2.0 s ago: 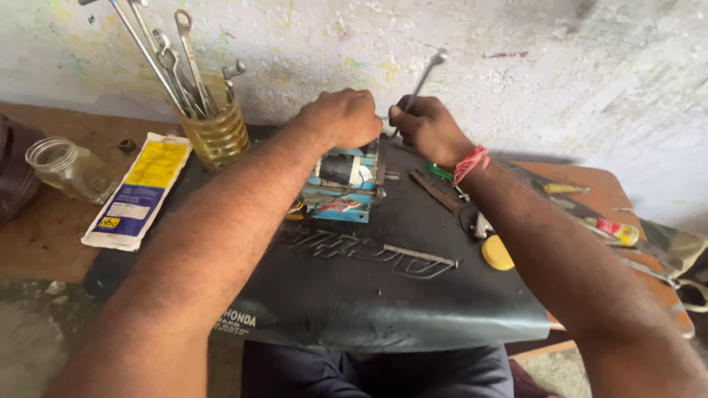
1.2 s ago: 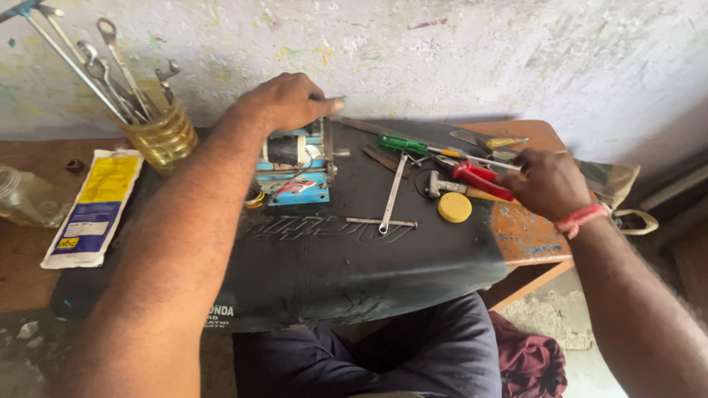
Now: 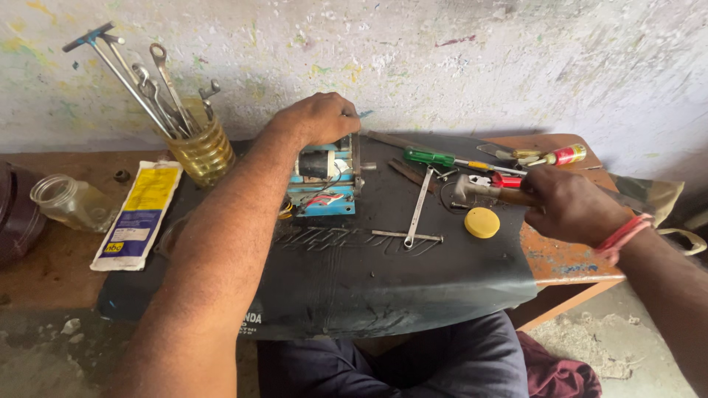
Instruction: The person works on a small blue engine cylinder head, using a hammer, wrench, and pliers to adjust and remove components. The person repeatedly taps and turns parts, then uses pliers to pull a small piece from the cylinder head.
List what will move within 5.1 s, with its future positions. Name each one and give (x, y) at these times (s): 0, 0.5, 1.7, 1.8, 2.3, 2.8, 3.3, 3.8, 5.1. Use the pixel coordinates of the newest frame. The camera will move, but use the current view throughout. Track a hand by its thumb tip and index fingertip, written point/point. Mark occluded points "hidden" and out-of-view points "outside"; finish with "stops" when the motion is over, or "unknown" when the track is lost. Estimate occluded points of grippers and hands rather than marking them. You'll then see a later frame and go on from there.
silver ring wrench: (420, 206) (420, 206) (420, 206) (420, 206) (420, 206) (420, 206) (420, 206) (463, 131) (372, 163)
wooden-handled hammer: (509, 196) (405, 192) (392, 211) (407, 205) (403, 206) (515, 170) (518, 182) stops
left hand: (354, 126)/(353, 121) (356, 126)/(342, 128) (359, 128)/(345, 127) (359, 129)/(345, 129) (358, 129)/(343, 129) (359, 129)/(345, 132) (358, 128)/(345, 127) (359, 129)/(346, 127) (354, 122)/(364, 130)
right hand: (530, 209)/(533, 193) (399, 191)/(406, 166) (390, 206)/(392, 194) (404, 200)/(408, 187) (391, 207)/(401, 185) (511, 181)/(511, 171) (442, 206)/(425, 194) (433, 144)/(439, 143) (362, 163)/(359, 150)

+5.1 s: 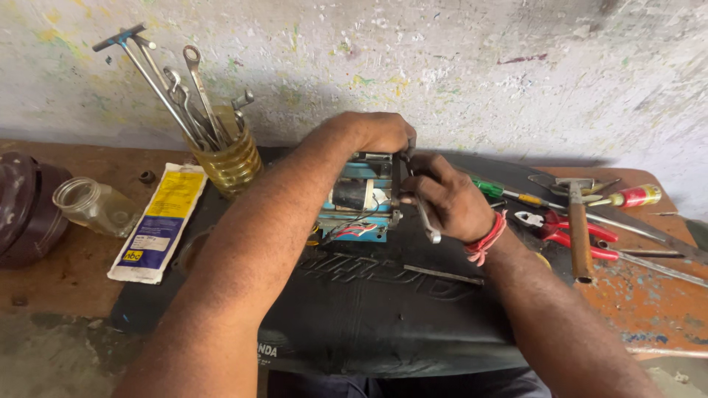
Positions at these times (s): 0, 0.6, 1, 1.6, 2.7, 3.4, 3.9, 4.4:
silver ring wrench: (419, 202) (411, 200) (410, 188) (416, 159) (417, 131) (419, 113) (419, 91) (462, 134)
left hand: (397, 145)/(407, 153) (396, 148)/(404, 153) (397, 147)/(404, 155) (401, 147)/(407, 155) (393, 130)/(392, 126) (379, 142)/(372, 143) (377, 143)/(372, 142) (379, 142)/(373, 137)
right hand: (405, 198)/(405, 184) (409, 187)/(408, 181) (400, 181)/(410, 174) (401, 159)/(409, 162) (403, 140)/(403, 143) (398, 129)/(401, 144) (406, 104)/(403, 127) (432, 136)/(422, 150)

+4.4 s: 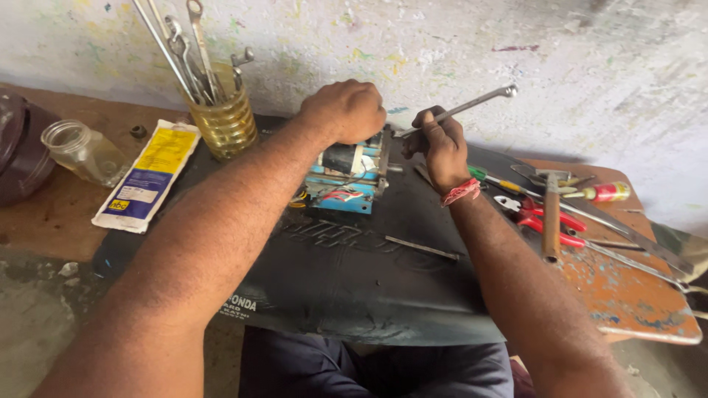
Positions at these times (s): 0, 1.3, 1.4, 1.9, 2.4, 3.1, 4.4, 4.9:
blue finned motor housing: (347, 168) (358, 178) (358, 182) (365, 181) (365, 181) (337, 175) (365, 164) (372, 165)
silver ring wrench: (457, 111) (450, 245) stops
left hand: (376, 114)/(371, 111) (393, 138)/(390, 122) (393, 150)/(396, 144) (356, 112)/(310, 73) (356, 94)/(299, 49) (396, 146)/(340, 95) (393, 115)/(371, 105) (396, 126)/(391, 101)
right hand: (427, 114)/(417, 127) (464, 219)/(459, 205) (463, 219)/(459, 206) (464, 220)/(459, 201) (465, 221)/(460, 205) (464, 220)/(461, 200) (462, 222)/(459, 200) (484, 210)/(486, 206)

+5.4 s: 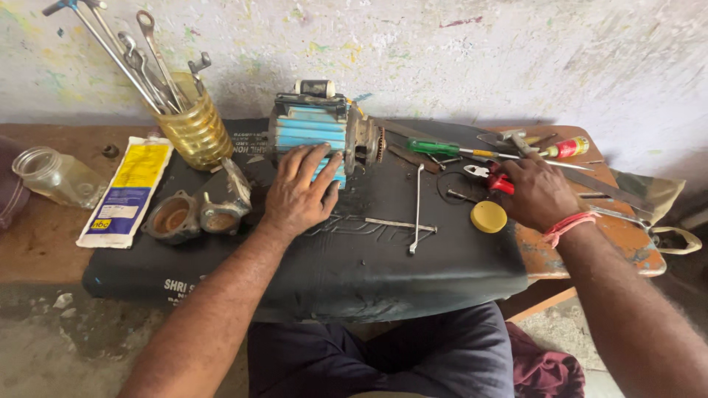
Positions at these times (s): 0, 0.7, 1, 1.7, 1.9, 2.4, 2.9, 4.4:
wooden-handled hammer: (524, 149) (552, 162) stops
red-handled pliers: (499, 180) (496, 156) (417, 172) (391, 158) (391, 159) (391, 156) (399, 161) (394, 176)
left hand: (335, 185)/(337, 156) (358, 165)/(339, 162) (356, 162)/(339, 161) (360, 166)/(341, 160) (360, 165)/(341, 161) (358, 166)/(340, 161) (354, 160)/(339, 144) (388, 163)/(397, 175)
right hand: (499, 198)/(501, 172) (503, 176)/(503, 158) (428, 204)/(424, 180) (417, 190)/(406, 161) (418, 189)/(404, 162) (412, 183)/(404, 160) (411, 184)/(405, 159) (400, 201)/(406, 181)

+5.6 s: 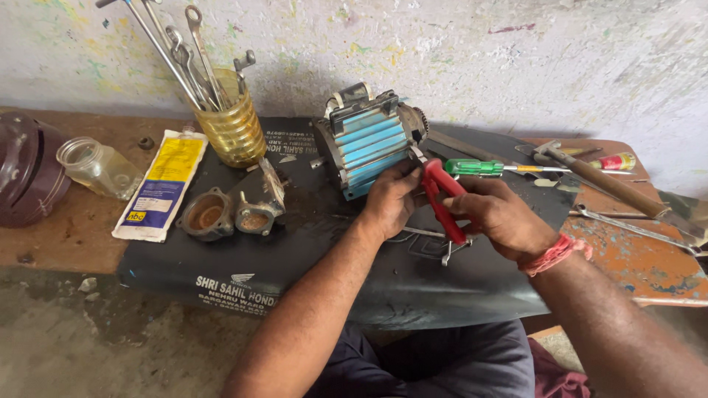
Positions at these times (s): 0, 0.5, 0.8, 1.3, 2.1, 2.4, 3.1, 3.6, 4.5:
red-handled pliers: (439, 186) (441, 189) (446, 174) (451, 171) (427, 125) (428, 142) (429, 126) (435, 146) (435, 128)
left hand: (416, 168)/(431, 161) (415, 165)/(431, 163) (418, 177)/(418, 158) (442, 174)/(444, 141) (336, 174)/(330, 169) stops
right hand: (452, 200)/(439, 189) (460, 195)/(443, 184) (464, 167)/(445, 179) (442, 234)/(485, 157) (429, 105)/(448, 84) (444, 133)/(452, 128) (432, 79)/(454, 66) (451, 137)/(469, 128) (441, 82)/(453, 68)

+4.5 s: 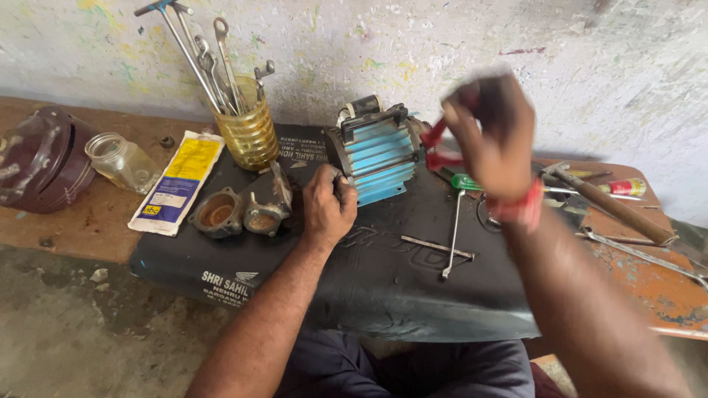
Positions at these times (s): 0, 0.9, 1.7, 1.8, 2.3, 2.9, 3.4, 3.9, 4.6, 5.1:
red-handled pliers: (437, 143) (440, 178) (439, 168) (436, 163) (442, 172) (442, 132) (441, 191) (458, 199) (425, 161) (429, 176)
left hand: (346, 180)/(341, 179) (344, 181)/(342, 181) (343, 180)/(340, 178) (342, 179)/(340, 177) (343, 180)/(339, 181) (344, 180)/(340, 180) (397, 215)/(396, 180) (468, 213)/(470, 167) (480, 216)/(471, 159) (485, 209)/(462, 141)
right hand: (444, 99)/(457, 87) (453, 204)/(469, 197) (451, 183)/(466, 177) (445, 164)/(464, 163) (458, 199)/(480, 171) (442, 93)/(457, 92) (437, 216)/(469, 198) (470, 206)/(480, 194) (432, 203)/(466, 177) (471, 170)/(465, 156)

